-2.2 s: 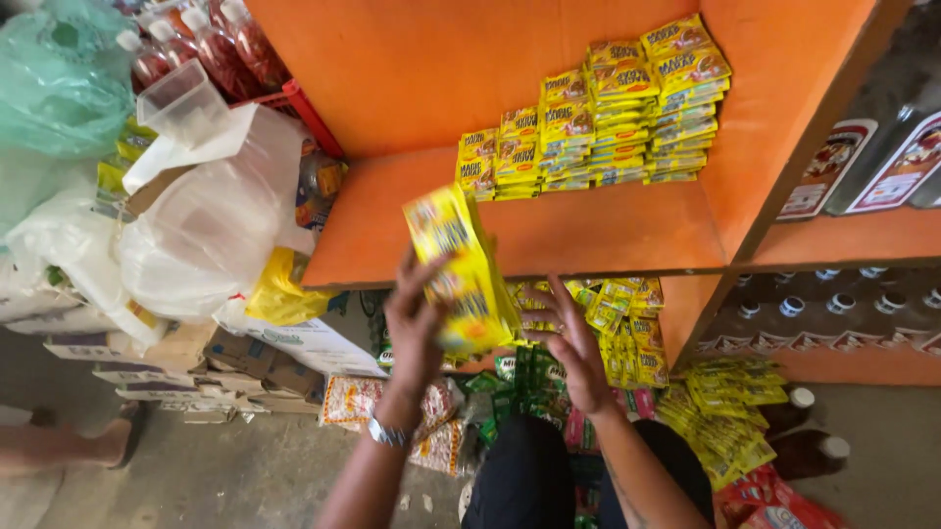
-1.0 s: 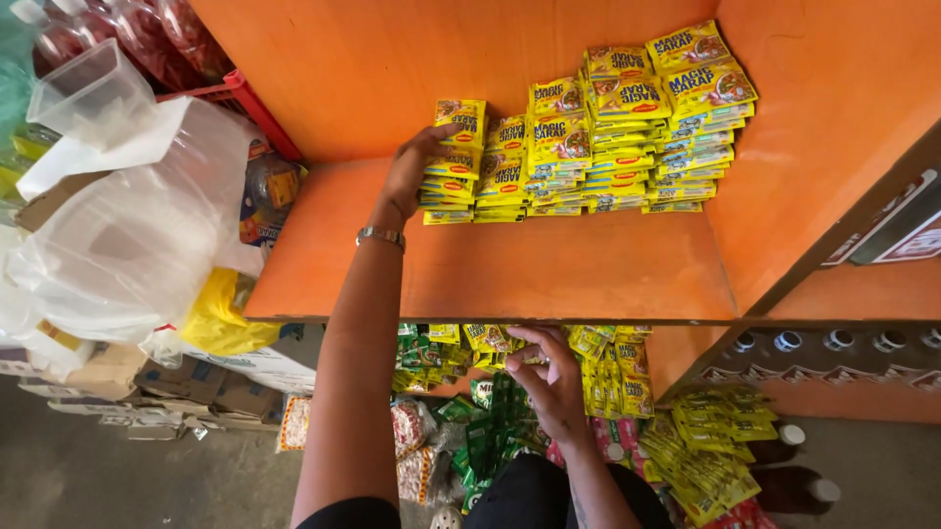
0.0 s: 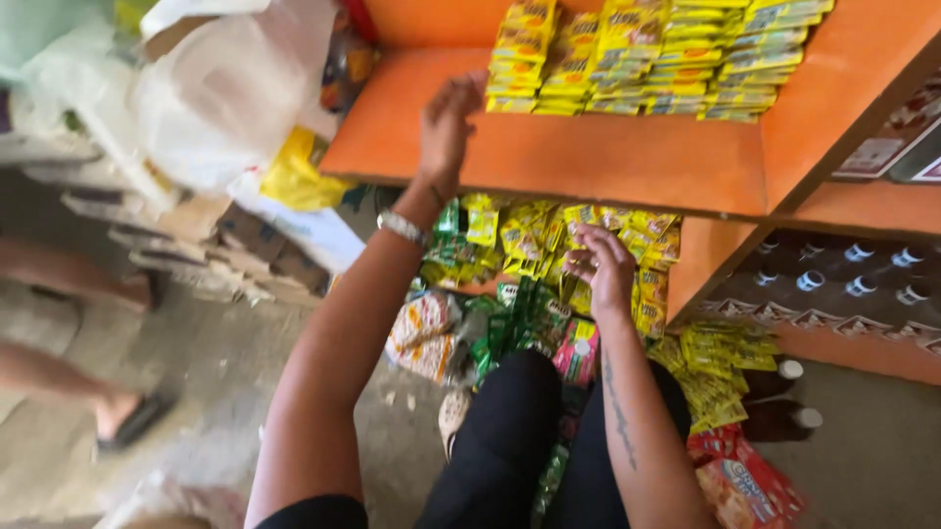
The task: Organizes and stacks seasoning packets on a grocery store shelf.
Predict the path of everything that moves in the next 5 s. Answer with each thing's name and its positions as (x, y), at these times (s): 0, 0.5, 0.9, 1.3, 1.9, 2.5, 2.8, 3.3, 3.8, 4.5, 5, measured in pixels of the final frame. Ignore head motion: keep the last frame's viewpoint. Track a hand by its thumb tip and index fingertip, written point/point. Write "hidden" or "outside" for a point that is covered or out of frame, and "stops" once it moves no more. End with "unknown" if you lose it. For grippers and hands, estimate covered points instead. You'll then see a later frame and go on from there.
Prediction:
short strip of yellow Magic Sarap packets: hidden hidden (584, 267) (584, 267) (545, 310) (532, 308) (517, 297) (545, 192) (649, 31) (635, 37) (604, 41)
left hand: (469, 86)/(485, 79) (507, 283)/(520, 280) (504, 296)/(518, 292) (480, 289)/(492, 286) (502, 296)/(506, 287) (505, 305)/(526, 302) (480, 281)/(511, 287) (511, 232)/(534, 216) (492, 205)/(508, 182) (470, 207)/(487, 177) (472, 209)/(487, 178)
right hand: (590, 237)/(583, 229) (572, 255)/(563, 250) (572, 299)/(568, 295) (550, 300)/(562, 290) (560, 297)/(560, 291) (566, 308)/(543, 283) (529, 297)/(532, 266) (566, 195)/(570, 179) (669, 11)/(680, 2) (653, 13)/(655, 5) (615, 47)/(624, 54)

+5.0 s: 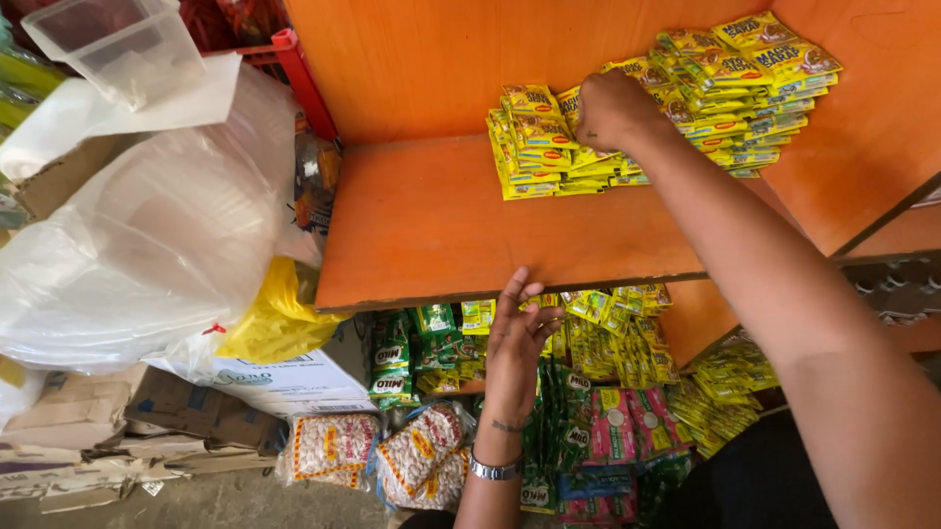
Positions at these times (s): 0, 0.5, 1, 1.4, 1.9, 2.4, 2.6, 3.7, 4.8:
long strip of yellow Magic Sarap packets: (515, 321) (515, 321) (515, 321) (521, 338) (534, 357) (647, 368) (731, 432) (667, 419) (655, 374)
left hand: (531, 310)/(525, 271) (535, 317)/(530, 282) (515, 331)/(521, 316) (468, 342)/(471, 338) (469, 339)/(473, 335) (616, 420)/(617, 385) (707, 469)/(758, 502) (617, 389)/(628, 407) (663, 407)/(651, 363)
right hand: (589, 125)/(596, 129) (596, 162)/(574, 132) (586, 340)/(586, 339) (539, 342)/(544, 329) (556, 381)/(572, 392) (691, 375)/(681, 357) (784, 375)/(773, 349) (684, 430)/(674, 405) (666, 378)/(658, 359)

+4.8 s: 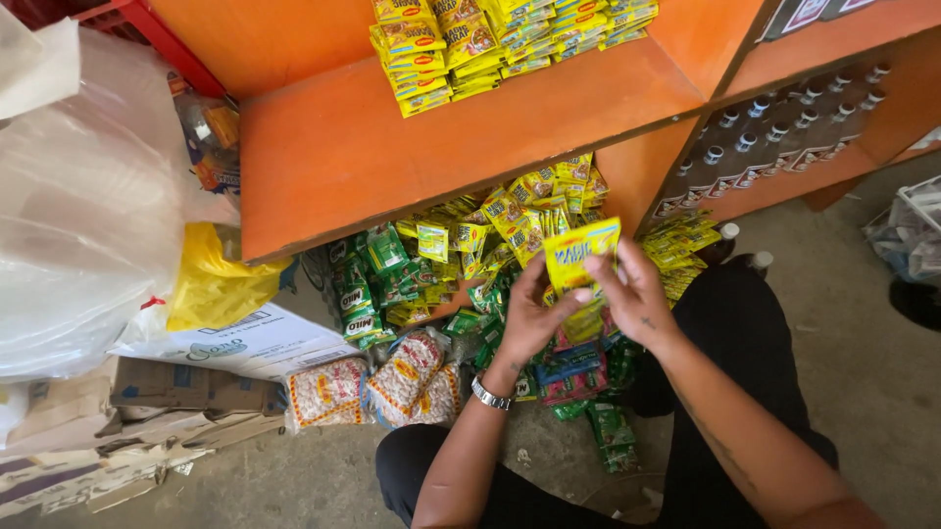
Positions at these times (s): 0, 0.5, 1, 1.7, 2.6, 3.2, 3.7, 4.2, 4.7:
long strip of yellow Magic Sarap packets: (582, 262) (660, 184) (582, 267) (543, 276) (579, 221) (725, 155) (574, 240) (517, 260) (504, 248)
left hand: (584, 290)/(570, 251) (561, 279)/(559, 268) (495, 254)/(514, 242) (499, 256)/(515, 244) (556, 290)/(539, 241) (535, 256)/(536, 252) (481, 249)/(503, 247) (475, 249)/(499, 241) (517, 256)/(502, 234)
right hand: (587, 263)/(580, 247) (696, 177)/(696, 137) (626, 246)/(618, 216) (547, 261)/(553, 230) (590, 221)/(594, 173) (787, 184)/(833, 78) (613, 221)/(611, 174) (519, 239)/(518, 227) (518, 240)/(525, 216)

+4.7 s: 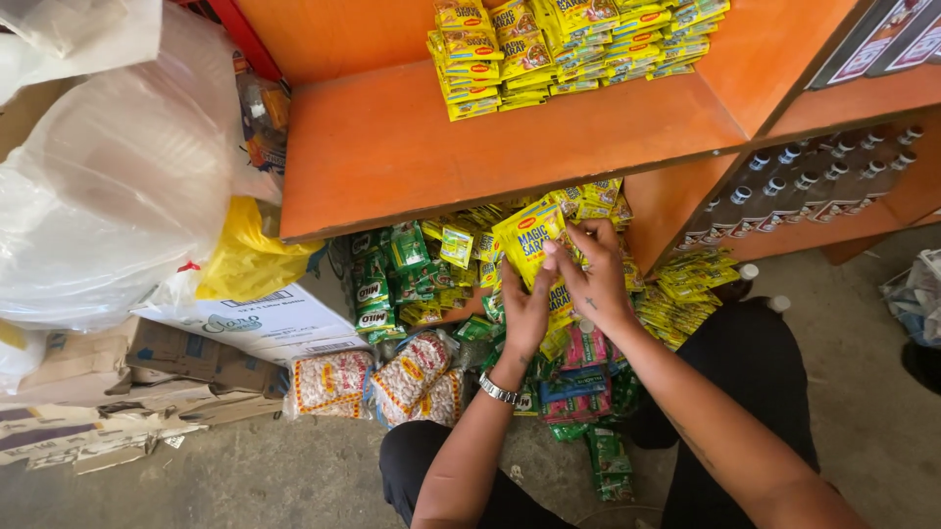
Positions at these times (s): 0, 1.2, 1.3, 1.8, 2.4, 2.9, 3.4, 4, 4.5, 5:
long strip of yellow Magic Sarap packets: (535, 253) (690, 179) (678, 198) (576, 279) (569, 282) (535, 283) (555, 249) (549, 115) (566, 34) outside
left hand: (545, 262)/(532, 241) (561, 273)/(560, 268) (548, 269)/(551, 263) (505, 252)/(532, 242) (517, 258)/(554, 244) (500, 259)/(526, 248) (525, 257)/(508, 235) (528, 125)/(505, 71) (546, 37)/outside outside
right hand: (549, 246)/(558, 225) (773, 162)/(724, 124) (751, 177)/(700, 147) (596, 248)/(581, 259) (565, 251)/(569, 231) (541, 308)/(552, 236) (565, 305)/(570, 229) (576, 121)/(551, 89) (526, 110)/(530, 114) (546, 105)/(542, 112)

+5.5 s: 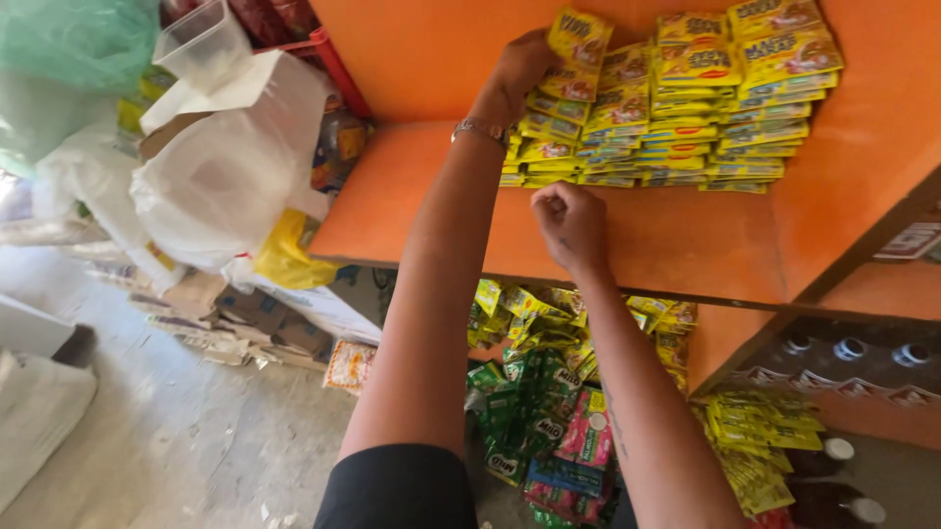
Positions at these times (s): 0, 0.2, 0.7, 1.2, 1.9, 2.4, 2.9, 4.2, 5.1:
long strip of yellow Magic Sarap packets: (568, 71) (559, 83) (562, 88) (539, 130) hidden hidden hidden hidden hidden
long strip of yellow Magic Sarap packets: hidden hidden hidden hidden (526, 342) (477, 387) (503, 402) (498, 425) (527, 441)
left hand: (562, 58)/(570, 39) (555, 73)/(559, 71) (596, 74)/(560, 42) unknown
right hand: (536, 196)/(537, 197) (533, 196)/(534, 198) (532, 193)/(533, 194) (524, 203)/(530, 207) (547, 385)/(526, 347) (490, 373)/(486, 361) (526, 389)/(517, 382) (516, 455)/(523, 358) (522, 440)/(510, 429)

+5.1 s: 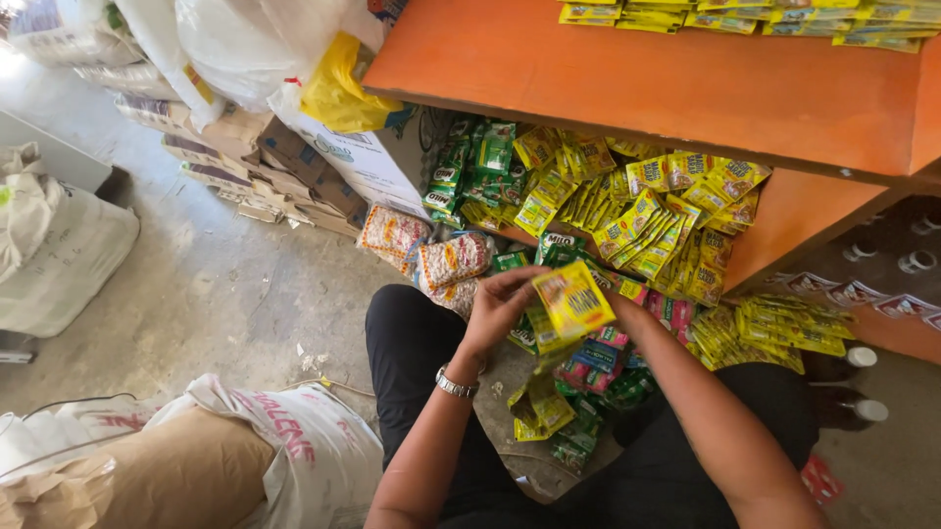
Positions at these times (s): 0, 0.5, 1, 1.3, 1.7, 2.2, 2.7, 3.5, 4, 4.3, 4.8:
long strip of yellow Magic Sarap packets: (568, 306) (530, 285) (560, 288) (554, 291) (544, 279) (544, 270) (594, 264) (563, 280) (559, 273) (554, 275) (557, 264)
left hand: (531, 287)/(541, 270) (500, 272)/(508, 257) (523, 279)/(510, 246) (519, 279)/(525, 280) (519, 272)/(530, 281) (530, 272)/(532, 264) (570, 333)/(568, 322) (492, 292)/(500, 312) (508, 272)/(513, 267) (520, 269)/(525, 267) (531, 265)/(537, 262)
right hand: (559, 308)/(547, 299) (565, 255)/(548, 274) (561, 271)/(545, 260) (557, 280)/(540, 252) (543, 277)/(553, 236) (552, 261)/(543, 246) (624, 219)/(610, 221) (621, 217)/(609, 226) (591, 231)/(598, 252) (568, 246)/(562, 251) (572, 239)/(573, 233)

